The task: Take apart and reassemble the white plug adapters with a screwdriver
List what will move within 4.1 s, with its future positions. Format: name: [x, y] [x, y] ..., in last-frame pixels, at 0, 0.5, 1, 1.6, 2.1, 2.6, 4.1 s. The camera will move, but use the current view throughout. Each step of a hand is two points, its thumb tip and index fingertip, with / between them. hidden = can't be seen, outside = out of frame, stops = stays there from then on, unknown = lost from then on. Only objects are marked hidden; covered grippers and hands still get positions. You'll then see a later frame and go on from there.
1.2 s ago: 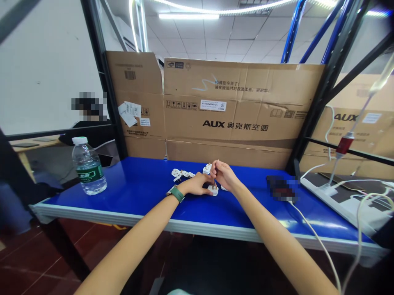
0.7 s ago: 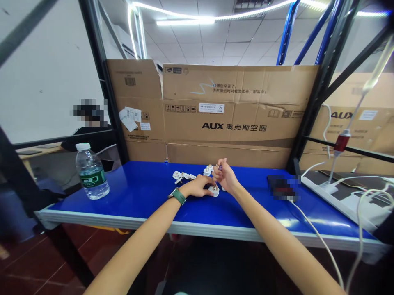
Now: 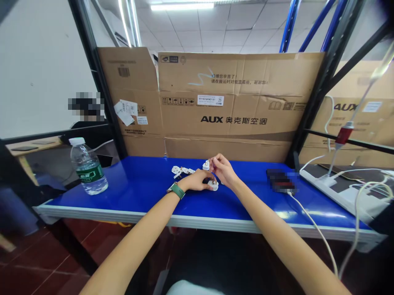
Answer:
small screwdriver: [214, 172] [217, 171] [225, 172] [225, 170] [225, 170] hidden [232, 173]
white plug adapter: [213, 185] [213, 185] [209, 184] [208, 183] [204, 184] [207, 166] [196, 174]
white plug adapter cover: [224, 182] [224, 182] [224, 182] [224, 182] [224, 182] [224, 182] [217, 178]
left hand: [213, 189]/[216, 184] [214, 191]/[216, 184] [210, 189]/[210, 181] [209, 191]/[212, 175] [204, 190]/[206, 182] [208, 172]/[206, 164] [199, 178]/[199, 173]
right hand: [214, 159]/[216, 162] [225, 149]/[219, 156] [211, 178]/[210, 178] [212, 181]/[210, 181] [210, 178]/[209, 178] [211, 173]/[208, 165] [214, 181]/[211, 177]

